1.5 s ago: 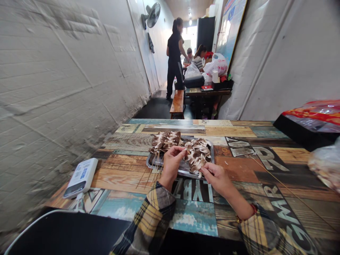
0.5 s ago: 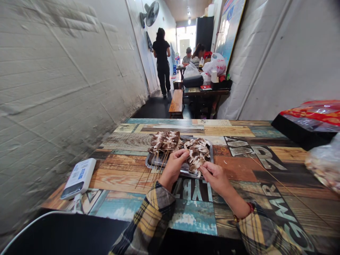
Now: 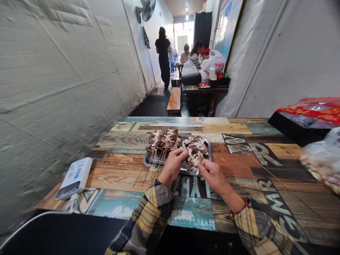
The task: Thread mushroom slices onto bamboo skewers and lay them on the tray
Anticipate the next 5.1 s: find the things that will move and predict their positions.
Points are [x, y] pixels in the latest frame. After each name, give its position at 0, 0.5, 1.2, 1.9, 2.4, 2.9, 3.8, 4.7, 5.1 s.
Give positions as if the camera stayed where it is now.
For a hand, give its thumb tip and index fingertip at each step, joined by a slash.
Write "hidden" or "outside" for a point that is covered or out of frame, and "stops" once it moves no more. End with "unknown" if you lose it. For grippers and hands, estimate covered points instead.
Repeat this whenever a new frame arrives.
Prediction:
bamboo skewer with mushroom slices: [194, 159] [212, 147] [211, 147] [203, 155] [202, 154] [198, 158] [197, 160] stops
mushroom slice: hidden hidden [198, 156] [188, 148] [188, 147] [187, 147] [186, 149] stops
left hand: [190, 152]/[188, 156] [188, 149]/[188, 147] [198, 155]/[199, 156] [188, 149]/[186, 148] [189, 151]/[186, 148] [189, 150]/[187, 147] [187, 150]/[184, 148] [184, 148]/[179, 148] [185, 148]/[180, 148]
right hand: [198, 165]/[201, 173] [213, 154]/[212, 160] [213, 152]/[211, 158] [208, 157]/[206, 165] [205, 159]/[207, 168] [202, 162]/[205, 171] stops

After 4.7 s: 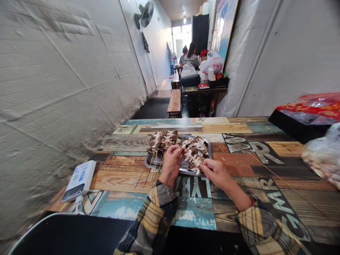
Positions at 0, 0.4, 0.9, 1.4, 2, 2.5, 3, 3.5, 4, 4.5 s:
bamboo skewer with mushroom slices: [195, 161] [195, 161] [195, 160] [194, 159] [195, 159] [201, 155] [204, 151] [202, 153] [197, 161] [195, 162]
mushroom slice: hidden hidden hidden hidden hidden hidden [196, 169] [187, 153] [182, 148] [182, 149]
left hand: [183, 148]/[179, 148] [184, 149]/[179, 149] [188, 151]/[184, 150] [187, 148]/[186, 151] [189, 149]/[188, 151] [189, 148]/[189, 148] [194, 171]/[196, 169] [190, 154]/[189, 155] [181, 149]/[178, 146] [180, 149]/[177, 148]
right hand: [200, 165]/[204, 174] [201, 164]/[204, 173] [200, 163]/[203, 172] [198, 163]/[199, 171] [200, 163]/[200, 170] [204, 160]/[204, 167] [208, 157]/[209, 164] [207, 158]/[208, 165] [203, 164]/[205, 174] [201, 166]/[203, 175]

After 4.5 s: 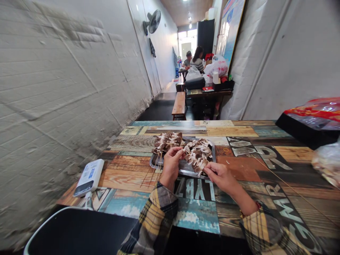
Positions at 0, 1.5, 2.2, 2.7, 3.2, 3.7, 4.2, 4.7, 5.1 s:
bamboo skewer with mushroom slices: [199, 164] [198, 161] [199, 162] [220, 146] [216, 147] stops
mushroom slice: [186, 151] [189, 151] [193, 155] hidden hidden hidden hidden hidden hidden
left hand: [184, 150]/[182, 150] [188, 150]/[190, 150] [191, 153]/[191, 155] [192, 154]/[193, 153] [203, 157]/[199, 157] [198, 155]/[201, 153] [203, 156]/[206, 157] [198, 151]/[197, 152] [196, 155]/[196, 157]
right hand: [205, 168]/[207, 177] [204, 166]/[206, 175] [204, 166]/[207, 174] [223, 152]/[221, 157] [220, 154]/[217, 160] stops

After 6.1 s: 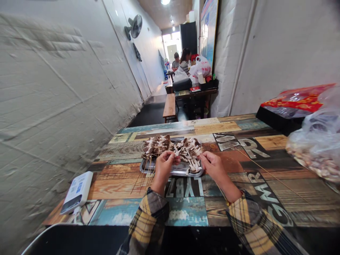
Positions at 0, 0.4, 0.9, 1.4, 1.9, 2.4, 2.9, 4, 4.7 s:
bamboo skewer with mushroom slices: [195, 152] [189, 160] [186, 161] [187, 160] [186, 161] stops
left hand: [176, 153]/[175, 155] [173, 150]/[170, 149] [171, 149]/[170, 149] [175, 151]/[174, 150] [174, 151]/[174, 150] [175, 152]/[174, 153] [174, 151]/[175, 152] [175, 152]/[175, 155] [176, 153]/[175, 156]
right hand: [200, 155]/[200, 163] [193, 165]/[196, 173] [192, 166]/[194, 174] [192, 165]/[196, 174] [191, 166]/[193, 173] [191, 166]/[193, 173] [190, 166]/[194, 174] [190, 168]/[188, 170] [191, 168]/[188, 170]

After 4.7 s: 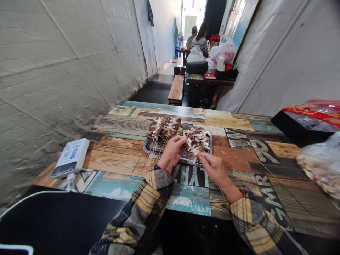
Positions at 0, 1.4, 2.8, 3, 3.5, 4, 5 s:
bamboo skewer with mushroom slices: [195, 149] [205, 137] [211, 134] [212, 133] [211, 134] [213, 133] [197, 147]
mushroom slice: hidden hidden hidden hidden hidden [198, 133] [187, 132]
left hand: [189, 139]/[186, 141] [197, 160]/[194, 160] [186, 142]/[188, 138] [186, 145]/[191, 144] [195, 145]/[196, 147] [198, 142]/[200, 144] [187, 133]/[186, 131]
right hand: [201, 158]/[196, 158] [210, 148]/[205, 149] [216, 145]/[210, 145] [216, 145]/[210, 145] [215, 145]/[209, 146] [218, 144]/[210, 145] [205, 154]/[200, 158]

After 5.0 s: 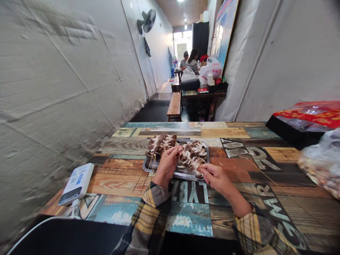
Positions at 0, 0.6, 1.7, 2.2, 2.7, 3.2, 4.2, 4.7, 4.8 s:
left hand: [181, 149]/[181, 147] [179, 149]/[174, 144] [180, 150]/[180, 148] [181, 151]/[178, 145] [180, 150]/[179, 148] [180, 151]/[177, 146] [181, 152]/[178, 145] [180, 149]/[181, 148] [182, 150]/[184, 151]
right hand: [200, 169]/[197, 172] [199, 170]/[197, 175] [200, 168]/[198, 172] [200, 169]/[197, 173] [199, 170]/[197, 173] [200, 170]/[197, 173] [199, 170]/[196, 174] [199, 170]/[201, 179] [199, 169]/[201, 178]

